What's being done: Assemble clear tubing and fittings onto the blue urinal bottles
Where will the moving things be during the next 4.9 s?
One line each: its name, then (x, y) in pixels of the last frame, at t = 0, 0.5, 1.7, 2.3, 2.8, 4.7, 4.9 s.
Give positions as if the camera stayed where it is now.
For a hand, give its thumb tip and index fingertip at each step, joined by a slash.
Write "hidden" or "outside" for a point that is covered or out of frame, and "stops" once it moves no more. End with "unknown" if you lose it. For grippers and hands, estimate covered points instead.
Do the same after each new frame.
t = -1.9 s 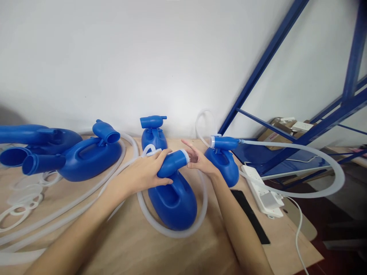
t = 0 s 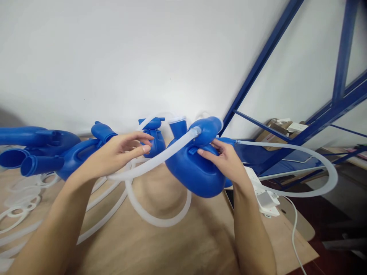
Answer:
blue urinal bottle with fitted funnel: (195, 164) (192, 157) hidden (197, 163) (198, 160) stops
blue funnel receiver: (151, 124) (151, 124) (151, 124) (151, 124) (151, 124) (153, 163) (151, 162)
clear corrugated tube: (129, 175) (130, 161) hidden (203, 175) stops

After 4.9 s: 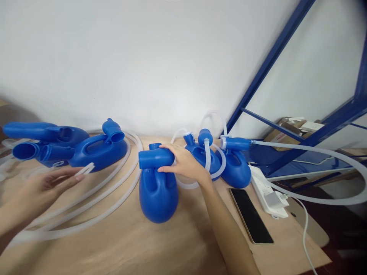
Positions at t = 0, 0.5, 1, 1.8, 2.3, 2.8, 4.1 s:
blue urinal bottle: (159, 192) (159, 192) (159, 192) (164, 199) (166, 200) (170, 196) (164, 180)
blue funnel receiver: (157, 158) (156, 158) (159, 157) (156, 166) (156, 166) (159, 169) (155, 155)
white plastic ring: (87, 170) (139, 155) (143, 156) (141, 173) (142, 171) (150, 182) (148, 167)
white plastic ring: (84, 168) (133, 151) (140, 149) (149, 148) (150, 149) (140, 160) (134, 152)
left hand: (87, 171)/(87, 171) (140, 158)/(138, 148) (145, 163)/(146, 150) (154, 143)/(154, 144) (155, 142)/(155, 148) (146, 152)/(156, 156) unknown
right hand: (157, 169)/(157, 147) (156, 168)/(158, 147) (157, 167)/(158, 146) (159, 184)/(152, 153) (152, 184)/(159, 152) (160, 185)/(167, 146) (155, 168)/(158, 138)

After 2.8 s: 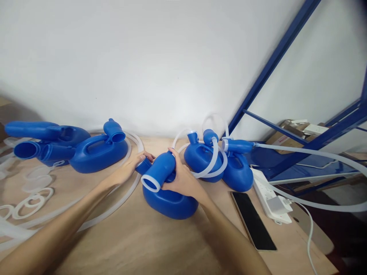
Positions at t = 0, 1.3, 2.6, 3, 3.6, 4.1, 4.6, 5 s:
blue urinal bottle: (170, 199) (165, 182) (166, 182) (166, 182) (167, 187) (167, 191) (169, 194) (171, 194)
blue funnel receiver: (160, 170) (154, 157) (154, 157) (154, 157) (154, 165) (157, 169) (159, 173) (162, 172)
clear corrugated tube with cap: (100, 218) (100, 218) hidden hidden outside outside outside outside
white plastic ring: (150, 183) (148, 169) (146, 169) (147, 168) (151, 178) (153, 186) (156, 190) (160, 188)
white plastic ring: (140, 161) (135, 153) (136, 152) (136, 152) (131, 162) (130, 171) (133, 174) hidden
right hand: (160, 187)/(169, 147) (156, 170)/(160, 139) (156, 170)/(159, 139) (155, 170)/(159, 139) (157, 179)/(155, 143) (160, 185)/(158, 148) (162, 188)/(161, 150) (163, 187)/(162, 150)

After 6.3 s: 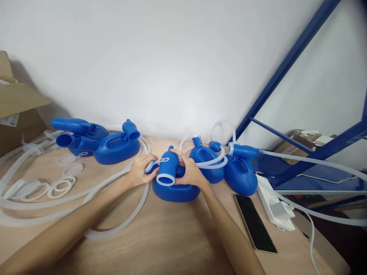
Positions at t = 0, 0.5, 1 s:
blue funnel receiver: (168, 167) (178, 168) (178, 168)
clear corrugated tube with cap: (100, 235) (92, 185) (88, 183)
left hand: (158, 166)/(158, 163) (158, 168)/(164, 166) (164, 170)/(164, 168)
right hand: (170, 180)/(169, 149) (176, 180)/(184, 151) (176, 180)/(184, 151)

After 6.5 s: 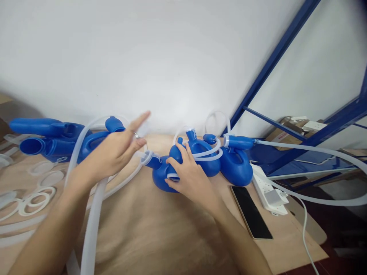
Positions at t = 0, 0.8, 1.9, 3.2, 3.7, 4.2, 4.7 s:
blue funnel receiver: (176, 158) (182, 164) (201, 167) (196, 182) (201, 155) (219, 144) (210, 149)
clear corrugated tube with cap: (95, 210) (111, 219) (100, 219) (112, 220) (99, 211) (99, 209) (118, 210)
white plastic ring: (173, 177) (190, 185) (232, 176) hidden (231, 158) (257, 153) (248, 161)
left hand: (145, 140)/(147, 117) (156, 172)/(162, 159) (159, 162)/(155, 154) (168, 173)/(143, 186) (152, 150)/(152, 148) (154, 138)/(159, 135) (155, 142)/(158, 155)
right hand: (168, 178)/(165, 164) (183, 186)/(171, 163) (208, 175)/(197, 168) (201, 198)/(181, 200) (201, 166)/(215, 144) (223, 157)/(240, 138) (207, 170)/(237, 147)

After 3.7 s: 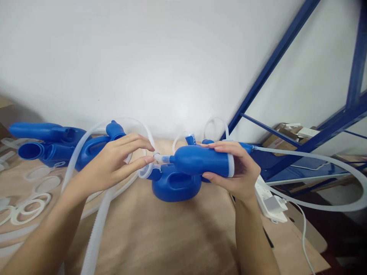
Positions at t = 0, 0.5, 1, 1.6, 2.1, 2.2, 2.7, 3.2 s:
blue funnel receiver: (202, 161) (219, 151) (211, 156) (206, 157) (195, 161) stops
clear corrugated tube with cap: (101, 218) (100, 216) (120, 217) (119, 218) (124, 217) (119, 218) (115, 219) (114, 219)
white plastic ring: (231, 165) (255, 160) (247, 168) (239, 168) (224, 175) (225, 179) (226, 180) (225, 183)
left hand: (154, 156)/(154, 154) (156, 144)/(160, 141) (157, 149)/(159, 161) (163, 152)/(159, 167) (172, 162)/(164, 178) (170, 158)/(163, 173) (171, 159)/(165, 174) (171, 161)/(168, 174)
right hand: (201, 172)/(215, 151) (223, 163)/(239, 145) (208, 176)/(236, 155) (203, 174)/(227, 156) (193, 178)/(211, 172) (193, 177)/(211, 175) (193, 177)/(212, 179) (192, 178)/(211, 181)

